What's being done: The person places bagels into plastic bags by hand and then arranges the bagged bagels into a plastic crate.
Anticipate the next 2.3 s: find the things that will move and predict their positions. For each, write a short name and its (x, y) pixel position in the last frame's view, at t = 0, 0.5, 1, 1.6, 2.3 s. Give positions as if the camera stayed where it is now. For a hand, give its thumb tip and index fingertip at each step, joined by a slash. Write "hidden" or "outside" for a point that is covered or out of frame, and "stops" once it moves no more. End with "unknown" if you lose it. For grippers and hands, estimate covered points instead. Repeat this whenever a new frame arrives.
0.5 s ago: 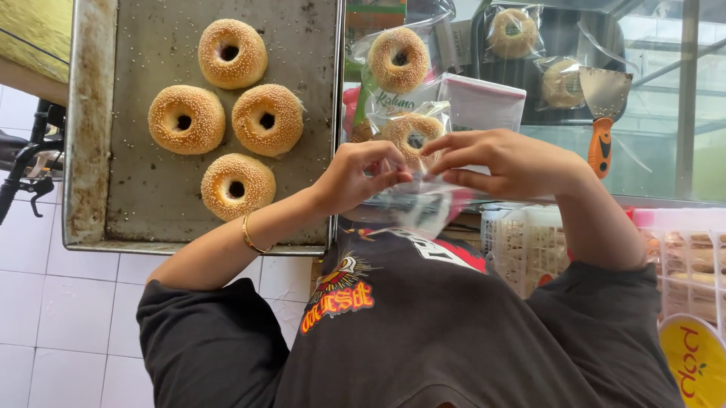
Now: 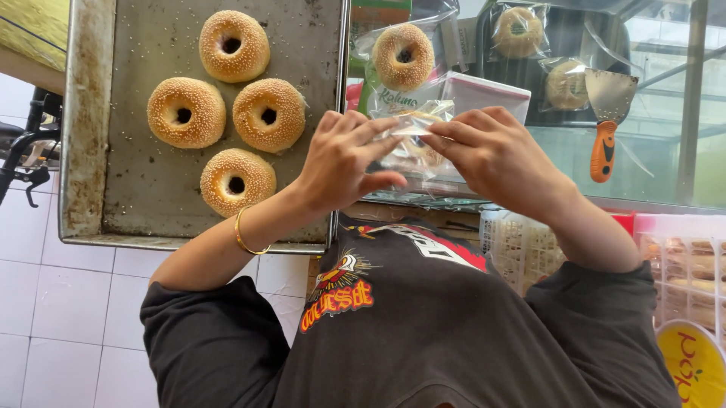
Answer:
sesame bagel in clear bag: (415, 144) (410, 139) (418, 141) (398, 145) (398, 145)
empty clear plastic bag: hidden hidden hidden (305, 50) (252, 40)
sesame bagel: (269, 116) (269, 116) (269, 116) (269, 116) (297, 120)
left hand: (405, 179)/(397, 140) (366, 143)/(380, 109) (374, 148)/(385, 113) (248, 69)/(234, 18) (204, 52)/(187, 7)
right hand: (449, 155)/(424, 136) (417, 150)/(397, 128) (409, 170)/(392, 143) (351, 122)/(349, 94) (296, 114)/(308, 88)

